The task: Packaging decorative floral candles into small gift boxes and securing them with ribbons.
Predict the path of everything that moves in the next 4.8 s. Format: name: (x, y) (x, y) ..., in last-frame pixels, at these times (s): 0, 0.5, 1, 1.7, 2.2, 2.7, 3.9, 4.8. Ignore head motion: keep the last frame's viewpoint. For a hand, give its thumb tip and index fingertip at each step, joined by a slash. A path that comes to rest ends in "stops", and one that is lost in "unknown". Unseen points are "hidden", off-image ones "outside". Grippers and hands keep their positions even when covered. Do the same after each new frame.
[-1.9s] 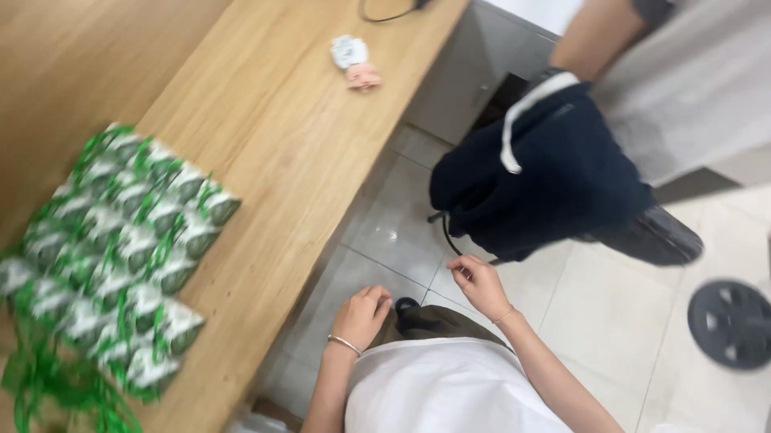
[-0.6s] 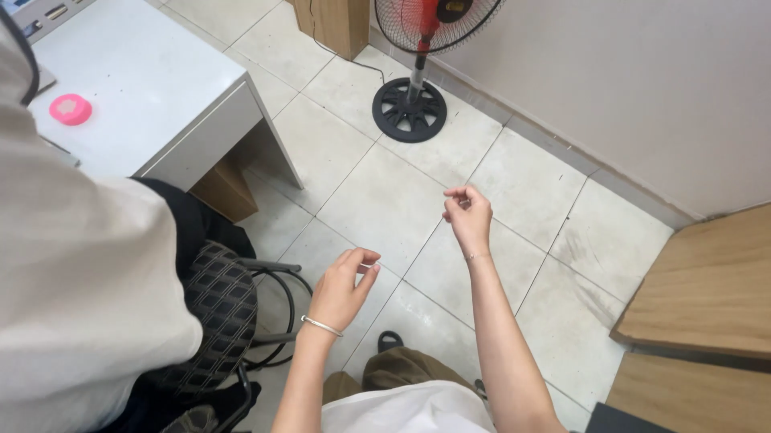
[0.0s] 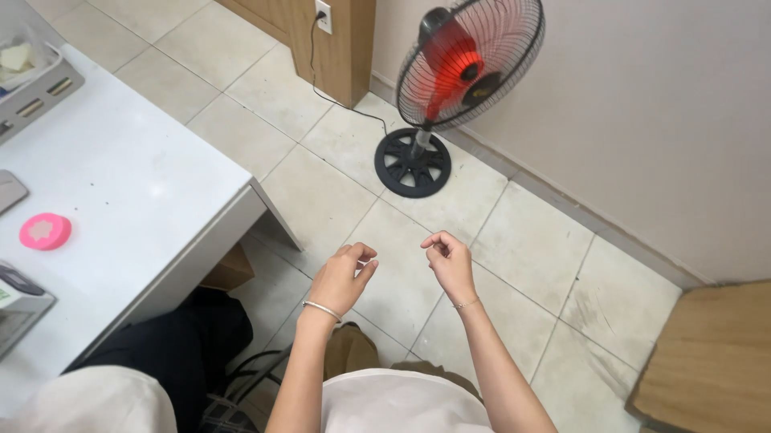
left hand: (375, 262)/(371, 258) (367, 128)/(363, 132) (242, 120)/(239, 124) outside outside outside outside outside
right hand: (431, 251)/(425, 248) (410, 113)/(405, 112) (286, 91)/(280, 88) outside outside outside outside outside

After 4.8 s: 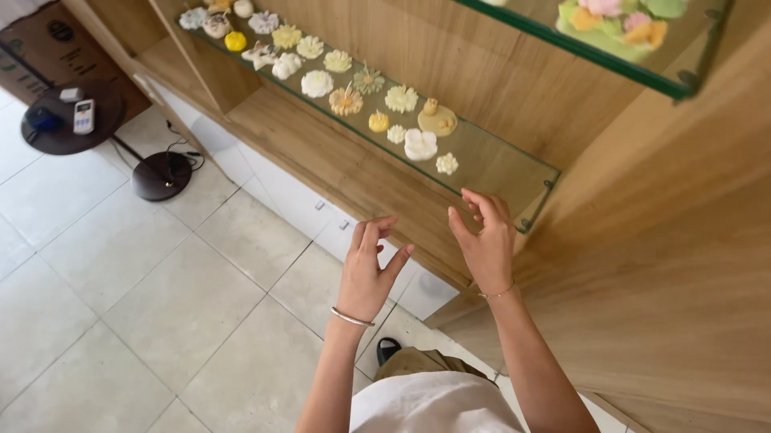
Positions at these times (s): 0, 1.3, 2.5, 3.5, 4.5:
small cream flower candle: (447, 164) (502, 420) outside outside outside
left hand: (412, 249)/(394, 217) (479, 392)/(504, 397) outside outside outside
right hand: (451, 210)/(462, 190) (486, 431)/(515, 416) outside outside outside

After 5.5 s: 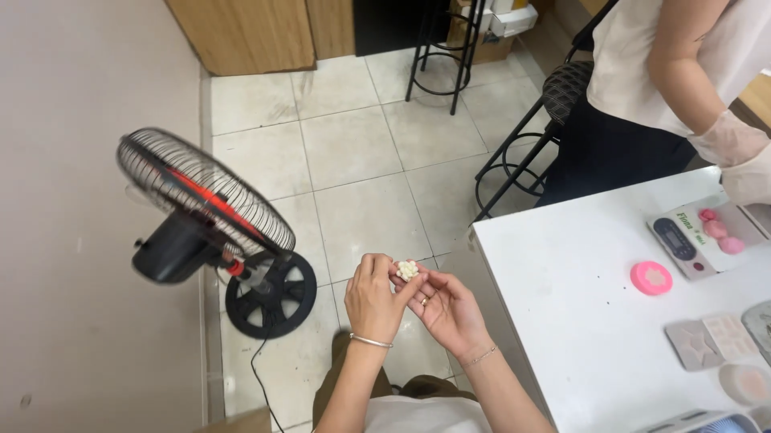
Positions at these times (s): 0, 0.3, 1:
small cream flower candle: (407, 269) (407, 176) (440, 42)
left hand: (422, 276)/(393, 269) (422, 180)/(392, 175) (444, 43)/(437, 34)
right hand: (435, 272)/(409, 265) (432, 180)/(412, 176) (460, 47)/(444, 44)

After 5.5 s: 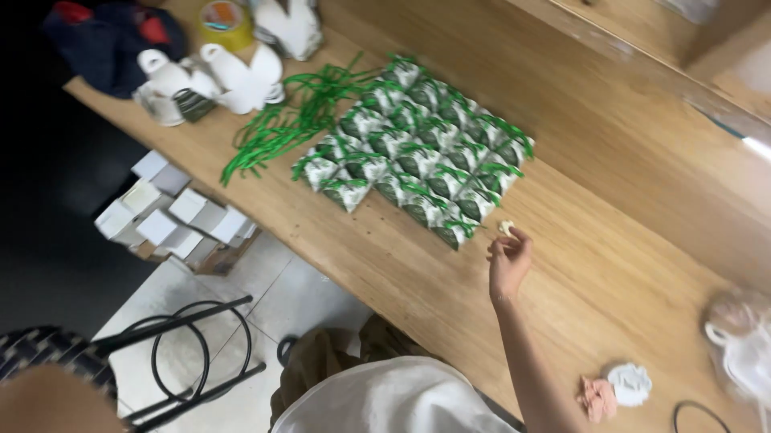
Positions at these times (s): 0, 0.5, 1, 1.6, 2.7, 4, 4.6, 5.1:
black patterned stool with backrest: (66, 370) (66, 370) (66, 370) (22, 408) hidden hidden hidden hidden
right hand: (494, 242)/(507, 230) (273, 303)/(267, 300) outside outside outside unknown

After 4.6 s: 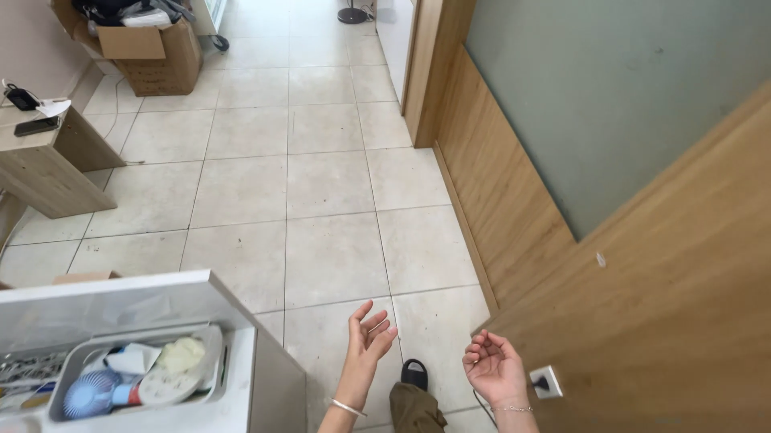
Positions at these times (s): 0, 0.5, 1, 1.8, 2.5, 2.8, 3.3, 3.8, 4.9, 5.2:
left hand: (390, 331)/(370, 305) (332, 158)/(325, 161) (333, 105)/(318, 109) (325, 64)/(325, 72) (335, 10)/(339, 16) outside outside outside outside/(308, 3) outside/(255, 8)
right hand: (490, 335)/(485, 335) (416, 157)/(410, 159) (408, 129)/(403, 130) (395, 95)/(391, 94) (403, 44)/(398, 43) (414, 5)/(403, 6) outside (413, 8)/(438, 4) outside outside

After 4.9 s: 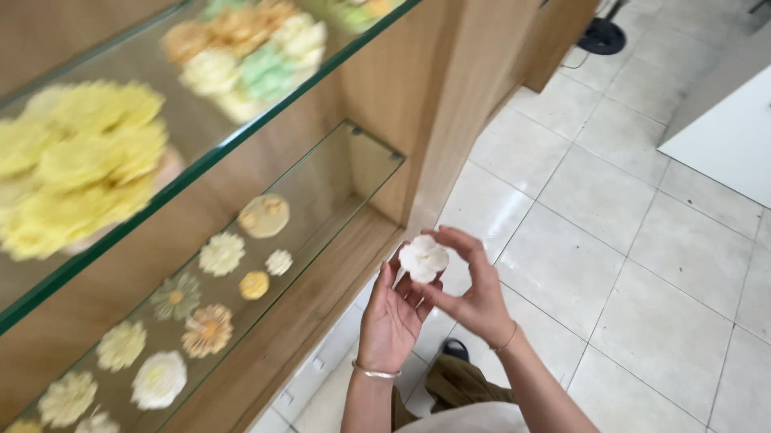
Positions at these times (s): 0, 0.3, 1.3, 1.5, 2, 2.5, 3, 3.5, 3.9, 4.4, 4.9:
white five-petal flower candle: (423, 259) (600, 281) outside outside outside outside outside outside outside outside outside
left hand: (381, 265)/(410, 245) (475, 276)/(498, 258) (703, 261)/(713, 262) (703, 226)/(711, 229) (719, 162)/(722, 168) outside outside outside outside outside outside
right hand: (417, 285)/(446, 229) (505, 305)/(523, 255) outside/(732, 267) (763, 255)/(725, 232) (767, 186)/(736, 169) outside outside outside outside outside outside

